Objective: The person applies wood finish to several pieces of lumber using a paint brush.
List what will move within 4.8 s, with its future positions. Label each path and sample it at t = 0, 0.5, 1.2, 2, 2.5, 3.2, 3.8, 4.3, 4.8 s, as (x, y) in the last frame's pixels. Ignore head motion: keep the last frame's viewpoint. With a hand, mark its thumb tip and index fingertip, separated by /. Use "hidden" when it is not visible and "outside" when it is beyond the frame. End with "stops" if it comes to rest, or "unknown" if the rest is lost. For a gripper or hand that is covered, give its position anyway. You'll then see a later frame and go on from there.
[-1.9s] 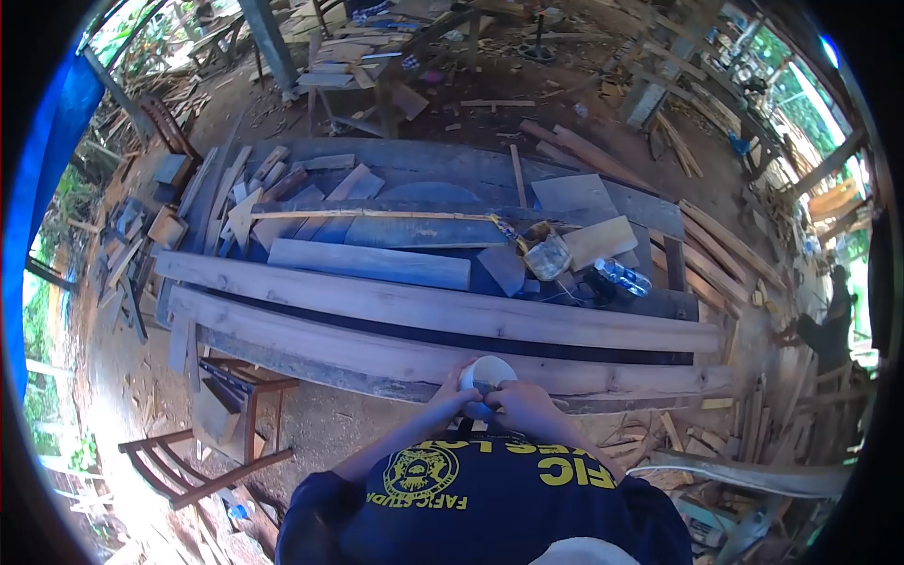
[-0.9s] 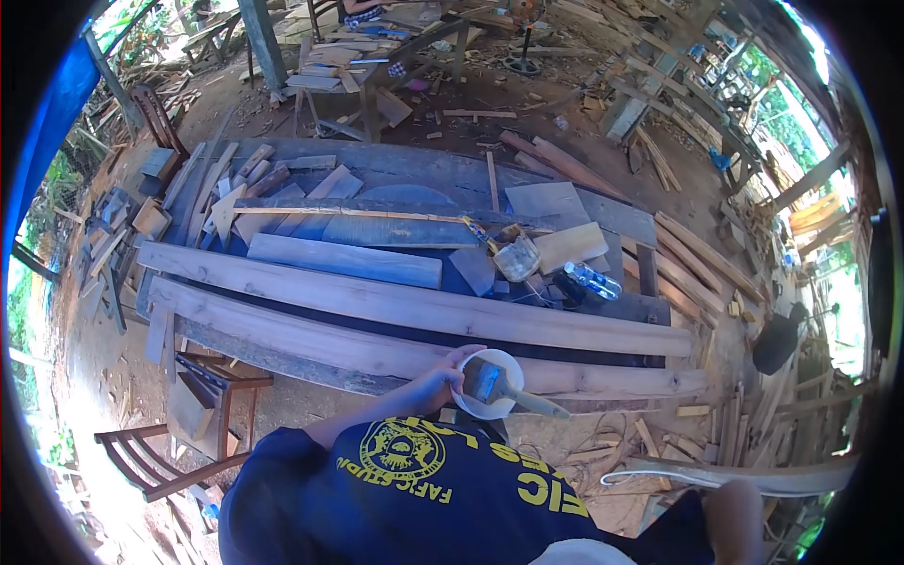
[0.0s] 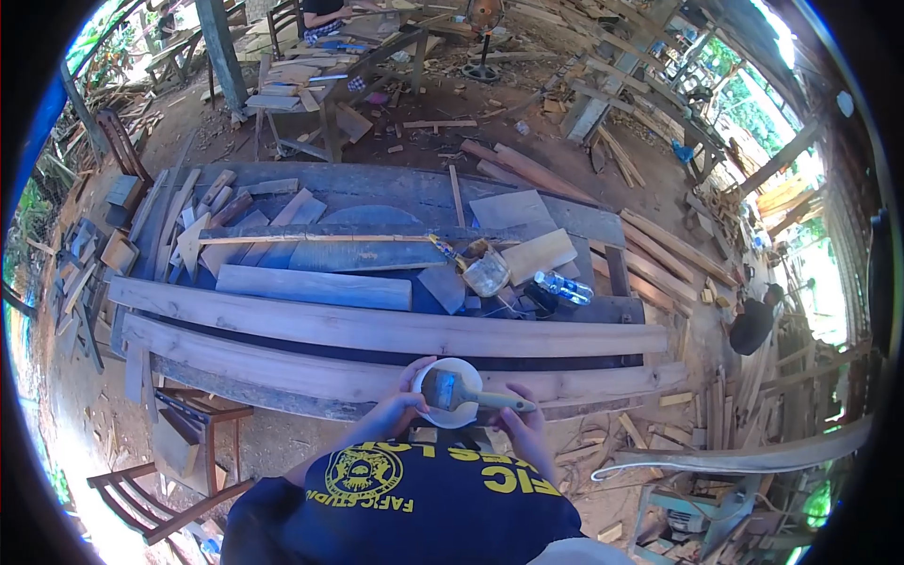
white plastic cup: (448, 393) (418, 385) (347, 387) (440, 361) (537, 368) (581, 406) (577, 407) (579, 404) (580, 400)
paint brush with yellow handle: (470, 395) (439, 403) (412, 335) (527, 335) (578, 350) (617, 342) (647, 329) (615, 348) (618, 336)
left hand: (423, 408)/(436, 360) (409, 405)/(398, 358) (341, 398)/(318, 374) (435, 370)/(416, 337) (539, 377)/(508, 355) (580, 412)/(563, 392) (571, 408)/(562, 393) unknown
right hand: (503, 410)/(510, 385) (461, 394)/(452, 398) (419, 328)/(414, 324) (528, 331)/(530, 324) (573, 348)/(576, 344) (613, 344)/(614, 341) (634, 338)/(637, 334) (620, 349)/(621, 344) (611, 344)/(613, 342)

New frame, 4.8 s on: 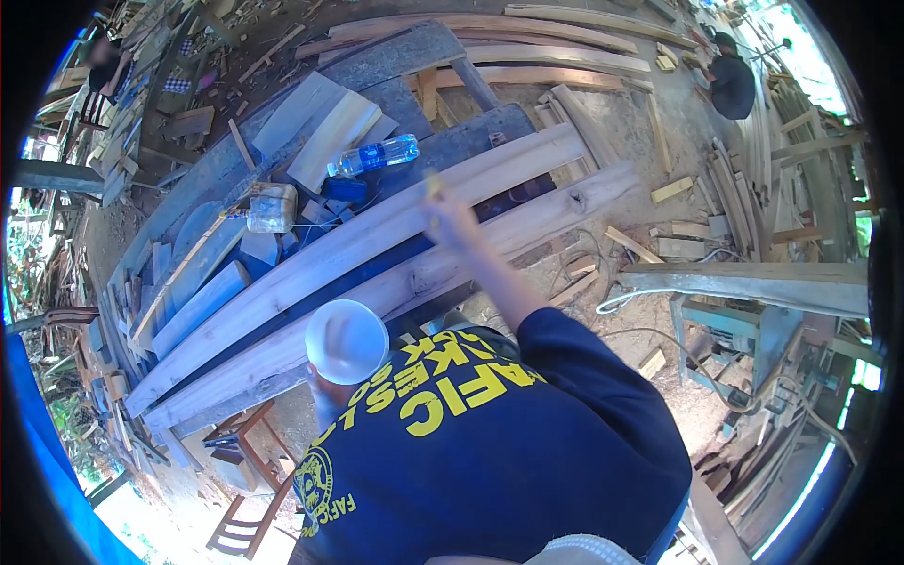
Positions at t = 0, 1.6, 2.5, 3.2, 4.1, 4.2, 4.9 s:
white plastic cup: (347, 342) (343, 350) (324, 381) (290, 403) (251, 426) (251, 427) (230, 438)
paint brush with yellow handle: (435, 194) (449, 269) (389, 302) (397, 297) (261, 386) (241, 399) (251, 379)
left hand: (304, 367)/(331, 326) (293, 378)/(332, 333) (369, 382)/(324, 348) (268, 414)/(287, 383) (231, 435)/(245, 417) (233, 435)/(245, 417) (217, 453)/(224, 430)
right hand: (426, 210)/(429, 206) (438, 298)/(436, 290) (390, 320)/(387, 314) (388, 295)/(386, 292) (258, 383)/(256, 384) (243, 394)/(240, 395) (253, 367)/(252, 361)

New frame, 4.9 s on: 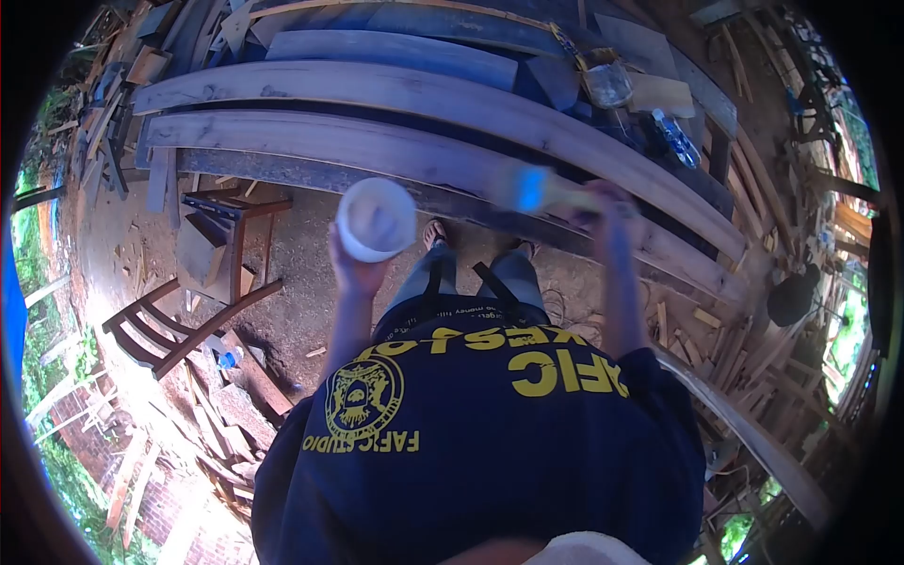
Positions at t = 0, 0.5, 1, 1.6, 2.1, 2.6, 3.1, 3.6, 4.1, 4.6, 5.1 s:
white plastic cup: (376, 220) (301, 263) (290, 292) (332, 212) (391, 191) (406, 186) (384, 195) (363, 194) (383, 185) (388, 180) (255, 174)
paint brush with yellow handle: (551, 192) (431, 80) (496, 116) (547, 113) (565, 134) (647, 164) (546, 130) (577, 221) (587, 221) (587, 194) (470, 174)
left hand: (332, 227)/(363, 202) (284, 278)/(281, 255) (261, 307)/(275, 287) (289, 215)/(311, 196) (351, 181)/(377, 172) (362, 179)/(390, 168) (341, 194)/(368, 181) (322, 190)/(350, 179) (341, 181)/(369, 169) (345, 171)/(377, 164) (220, 172)/(251, 160)
right hand: (600, 193)/(592, 183) (425, 81)/(423, 77) (522, 111)/(517, 111) (514, 96)/(518, 91) (587, 132)/(582, 128) (637, 161)/(644, 153) (565, 129)/(557, 125) (572, 220)/(572, 212) (613, 235)/(609, 229) (573, 192)/(581, 183) (507, 173)/(500, 169)

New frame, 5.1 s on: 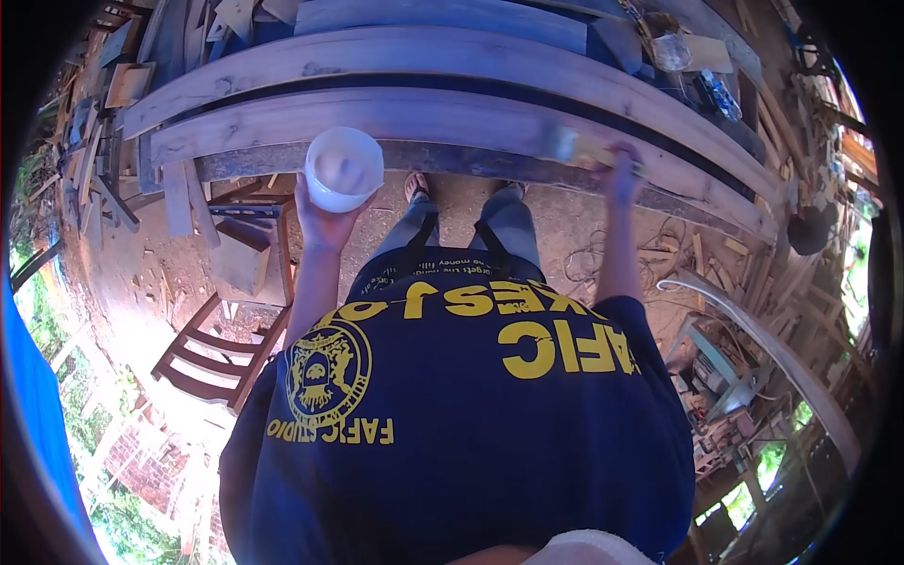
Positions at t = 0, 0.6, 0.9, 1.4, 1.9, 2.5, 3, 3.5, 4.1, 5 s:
white plastic cup: (343, 169) (329, 172) (326, 172) (332, 170) (347, 173) (348, 189) (374, 188) (380, 188) (340, 168) (354, 176)
paint brush with yellow handle: (582, 148) (498, 103) (625, 140) (504, 113) (554, 144) (616, 166) (416, 204) (415, 200) (566, 147) (519, 126)
left hand: (298, 175)/(329, 153) (283, 178)/(315, 156) (283, 178)/(316, 157) (287, 177)/(320, 153) (299, 174)/(336, 154) (305, 185)/(337, 168) (341, 174)/(366, 153) (345, 174)/(374, 150) (305, 160)/(324, 137) (315, 174)/(335, 153)
right hand: (620, 149)/(612, 144) (516, 87)/(512, 87) (629, 119)/(625, 119) (525, 108)/(520, 103) (549, 133)/(548, 116) (616, 165)/(614, 156) (457, 192)/(446, 184) (440, 178)/(429, 174) (561, 142)/(562, 134) (509, 126)/(511, 121)

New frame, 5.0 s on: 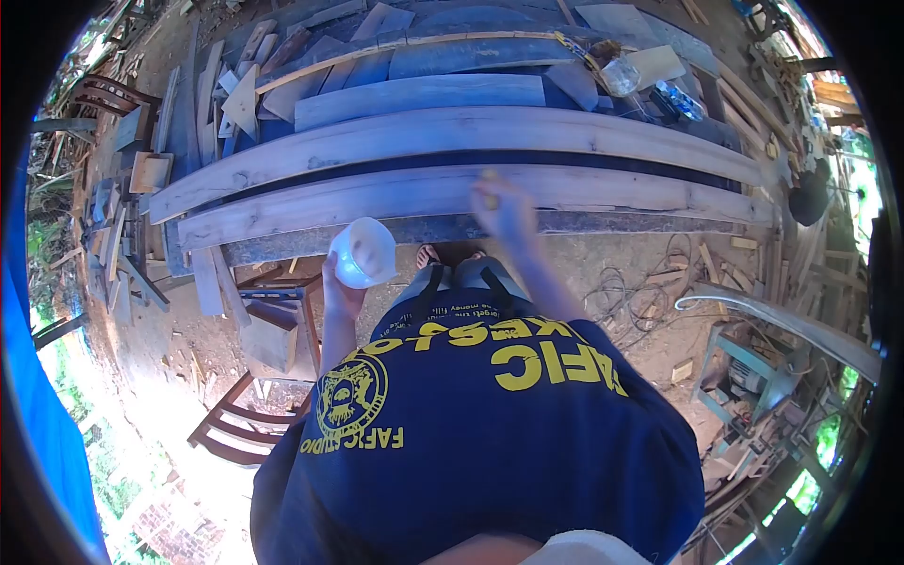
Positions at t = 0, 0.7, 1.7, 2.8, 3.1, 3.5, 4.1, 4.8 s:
white plastic cup: (363, 253) (358, 280) (248, 291) (207, 315) (189, 321) (196, 353) (207, 345) (213, 339)
paint brush with yellow handle: (489, 188) (600, 191) (335, 212) (210, 235) (291, 211) (172, 229) (252, 231) (168, 266)
left hand: (330, 254)/(345, 235) (322, 287)/(341, 264) (223, 299)/(238, 279) (187, 325)/(199, 304) (174, 336)/(181, 316) (183, 369)/(191, 348) (193, 359)/(201, 339) (195, 352)/(206, 331)
right hand: (481, 190)/(481, 185) (589, 187)/(590, 178) (327, 217)/(330, 213) (207, 227)/(208, 224) (285, 187)/(288, 185) (168, 230)/(170, 227) (260, 217)/(260, 215) (171, 259)/(168, 260)

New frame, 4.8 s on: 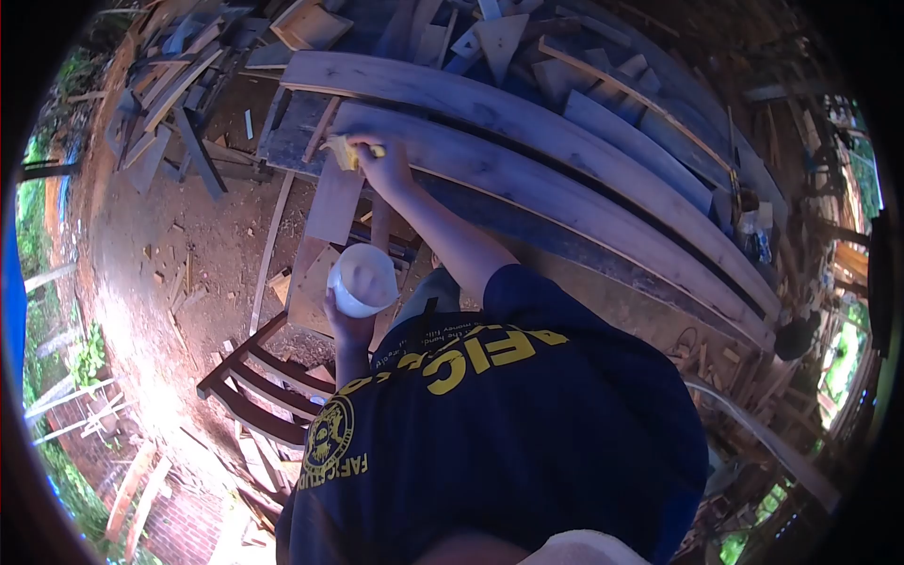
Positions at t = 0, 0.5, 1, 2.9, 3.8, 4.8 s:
white plastic cup: (363, 281) (385, 253) (389, 268) (393, 259) (361, 269) (425, 239)
paint brush with yellow handle: (352, 151) (676, 275) (444, 128) (617, 241) (379, 117) (678, 243)
left hand: (326, 290)/(344, 264) (349, 252)/(371, 236) (350, 271)/(372, 249) (357, 257)/(379, 239) (324, 276)/(347, 255) (393, 232)/(415, 220)
right hand: (364, 144)/(356, 142) (690, 273)/(691, 269) (446, 131)/(446, 130) (641, 246)/(641, 238) (381, 104)/(376, 105) (694, 237)/(693, 232)

